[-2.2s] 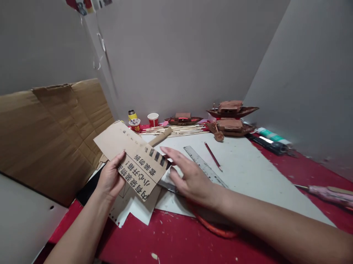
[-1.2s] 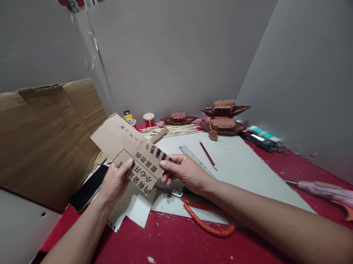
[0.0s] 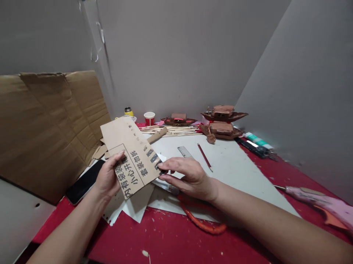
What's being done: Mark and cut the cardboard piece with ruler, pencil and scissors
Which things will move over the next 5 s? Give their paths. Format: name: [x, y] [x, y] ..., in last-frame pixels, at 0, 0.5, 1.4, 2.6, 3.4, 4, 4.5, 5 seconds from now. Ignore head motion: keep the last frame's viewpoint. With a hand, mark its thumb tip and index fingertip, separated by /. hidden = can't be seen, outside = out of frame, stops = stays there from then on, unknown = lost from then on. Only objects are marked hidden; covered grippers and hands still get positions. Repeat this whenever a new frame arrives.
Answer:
rectangular cardboard piece with printed side: [130, 154] [126, 154] [160, 172] [167, 187] [177, 213] [174, 126] [157, 131] [158, 147]
left hand: [126, 153]/[129, 151] [126, 158]/[132, 157] [156, 194]/[164, 179] [154, 184]/[159, 176] [175, 150]/[163, 157] [168, 176]/[184, 169] [159, 158]/[159, 150] [148, 154]/[150, 149]
right hand: [162, 178]/[156, 169] [162, 175]/[160, 172] [184, 131]/[184, 145] [187, 136]/[195, 154] [186, 145]/[195, 167] [202, 135]/[188, 144] [181, 157]/[171, 158] [168, 159]/[164, 161]

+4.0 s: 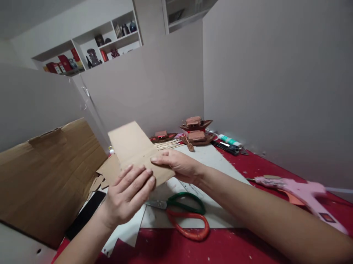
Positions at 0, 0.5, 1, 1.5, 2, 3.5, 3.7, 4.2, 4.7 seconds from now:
rectangular cardboard piece with printed side: [138, 154] [132, 159] [139, 170] [145, 180] [133, 160] [121, 180] [123, 180] [139, 186] [128, 176]
scissors with orange and green handles: [171, 208] [171, 208] [171, 208] [171, 208] [171, 208] [175, 208] [183, 190] [174, 184] [174, 180]
left hand: [145, 194]/[154, 185] [136, 180]/[139, 172] [131, 178]/[134, 173] [125, 175]/[130, 177] [120, 174]/[123, 172] [113, 173]/[114, 171] [114, 174]/[115, 171] [136, 187]/[139, 179] [131, 184]/[128, 171]
right hand: [149, 159]/[148, 166] [145, 176]/[146, 178] [145, 179]/[146, 181] [151, 159]/[152, 154] [148, 162]/[148, 160] [193, 221]/[190, 219] [184, 211]/[181, 208] [157, 202]/[170, 196] [168, 187]/[171, 194]

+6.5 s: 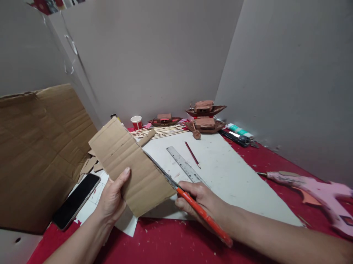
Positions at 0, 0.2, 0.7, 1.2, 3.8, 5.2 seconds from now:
rectangular cardboard piece with printed side: [131, 166] [131, 165] [130, 165] [133, 171] [148, 192] [145, 192]
scissors with orange and green handles: [181, 192] [180, 191] [181, 191] [182, 191] hidden [191, 199]
right hand: [172, 201]/[185, 205] [172, 201]/[186, 207] [175, 202]/[187, 206] [175, 202]/[177, 204] unknown

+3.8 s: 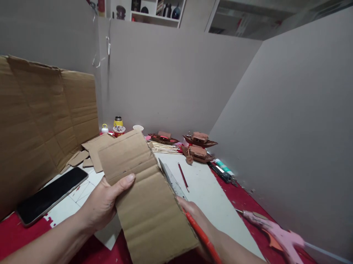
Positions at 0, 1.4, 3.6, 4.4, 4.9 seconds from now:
rectangular cardboard piece with printed side: [146, 198] [143, 198] [149, 209] [148, 204] [152, 208]
scissors with orange and green handles: hidden [183, 217] [183, 214] [180, 210] [180, 204]
left hand: [134, 175]/[132, 159] [132, 171]/[133, 159] [138, 177]/[138, 163] [139, 177]/[138, 164] [140, 181]/[139, 167]

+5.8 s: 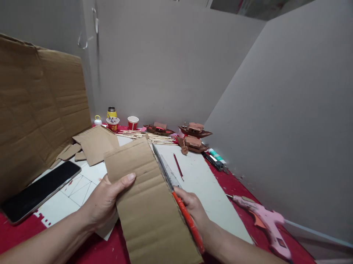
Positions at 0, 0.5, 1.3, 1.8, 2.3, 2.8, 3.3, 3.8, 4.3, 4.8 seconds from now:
rectangular cardboard piece with printed side: [148, 202] [130, 185] [109, 165] [148, 208] [149, 205] [161, 214] [163, 204] [164, 202] [171, 209] [171, 206]
scissors with orange and green handles: [176, 196] [152, 200] [187, 170] [196, 169] [200, 171] stops
clear plastic ruler: [171, 176] [171, 176] [171, 176] [171, 176] [172, 173] [192, 173] [192, 180] [194, 174] [190, 166] [157, 166]
red pencil: [179, 166] [179, 166] [179, 166] [179, 166] [179, 166] [186, 168] [185, 165] [185, 162] [193, 168] [189, 162]
right hand: [164, 199]/[165, 205] [155, 211]/[162, 212] [191, 179]/[194, 172] [198, 174]/[197, 169] [171, 176]/[171, 170] [189, 168]/[184, 164] [187, 171]/[187, 167] [193, 161]/[181, 160] [190, 166]/[178, 161] [184, 171]/[181, 162]

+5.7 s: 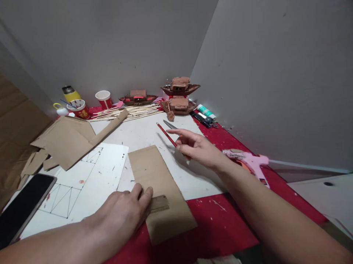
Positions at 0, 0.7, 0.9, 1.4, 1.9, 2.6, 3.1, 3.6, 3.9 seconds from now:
clear plastic ruler: [141, 208] [124, 201] [124, 201] [124, 202] [123, 199] [131, 157] [134, 165] [154, 168] [156, 164]
red pencil: [169, 138] [167, 133] [168, 133] [176, 128] [181, 129] [174, 134] stops
left hand: [141, 205]/[149, 193] [142, 210]/[151, 186] [145, 225]/[153, 184] [141, 219]/[153, 185] [146, 213]/[151, 181] [142, 158]/[146, 159] [141, 145]/[141, 145] [145, 151]/[137, 139] [152, 171]/[149, 148]
right hand: [178, 149]/[165, 135] [167, 147]/[165, 130] [167, 146]/[168, 124] [169, 143]/[171, 142] [172, 138]/[174, 143] [166, 143]/[169, 148] stops

